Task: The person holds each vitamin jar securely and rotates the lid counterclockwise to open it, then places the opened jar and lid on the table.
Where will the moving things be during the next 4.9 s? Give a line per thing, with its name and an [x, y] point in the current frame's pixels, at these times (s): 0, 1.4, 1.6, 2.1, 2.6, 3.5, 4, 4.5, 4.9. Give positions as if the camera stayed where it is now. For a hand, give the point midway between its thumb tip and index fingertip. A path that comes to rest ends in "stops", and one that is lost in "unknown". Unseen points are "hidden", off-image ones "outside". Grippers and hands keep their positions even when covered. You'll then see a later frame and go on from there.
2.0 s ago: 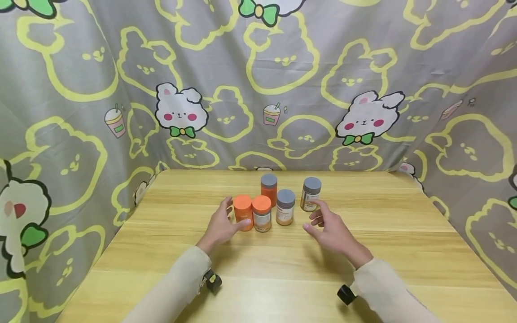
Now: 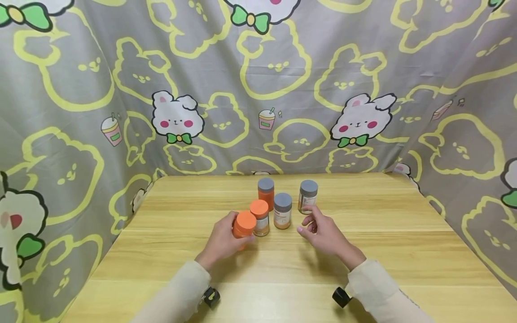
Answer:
orange vitamin jar: [242, 236] [272, 249] stops
orange lid: [246, 222] [283, 237] [285, 237] stops
left hand: [250, 229] [287, 246] [288, 246] [288, 246] [288, 243] [288, 247] [288, 249] [286, 250] [290, 244]
right hand: [300, 221] [285, 234] stops

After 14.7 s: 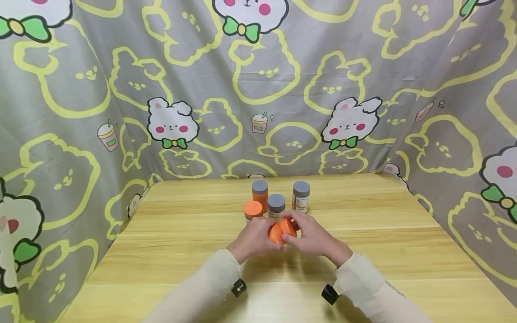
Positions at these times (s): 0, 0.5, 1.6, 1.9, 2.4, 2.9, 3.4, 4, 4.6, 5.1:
orange vitamin jar: [270, 240] [265, 241] [231, 236] [223, 230] [218, 219] stops
orange lid: [287, 229] [290, 227] [317, 220] [325, 217] [336, 212] [341, 211] [344, 211] stops
left hand: [282, 241] [275, 240] [238, 233] [227, 224] [221, 213] [222, 211] [222, 211] [220, 212] [220, 196] [250, 208]
right hand: [282, 229] [285, 228] [314, 220] [323, 216] [334, 211] [340, 212] [344, 212] [343, 213] [337, 203] [298, 211]

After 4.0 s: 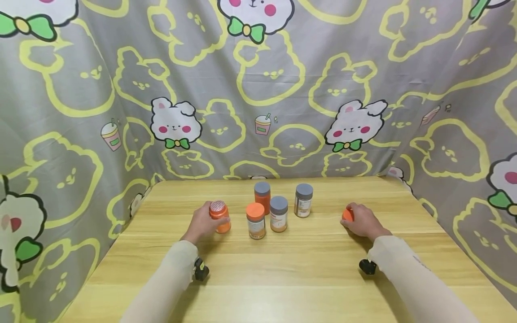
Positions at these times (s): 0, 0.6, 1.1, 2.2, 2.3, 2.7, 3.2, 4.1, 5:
gray vitamin jar with white and orange label: [256, 227] [256, 227] [256, 227] [259, 229] [260, 230] [268, 241] [275, 250] stops
orange lid: [255, 211] [255, 211] [255, 211] [258, 213] [260, 215] [275, 232] [285, 240] stops
left hand: [222, 213] [222, 198] [252, 210] [262, 221] [264, 224] [272, 242] [280, 251] [277, 253] [276, 255]
right hand: [346, 217] [340, 206] [301, 214] [286, 223] [285, 224] [283, 230] [278, 242] stops

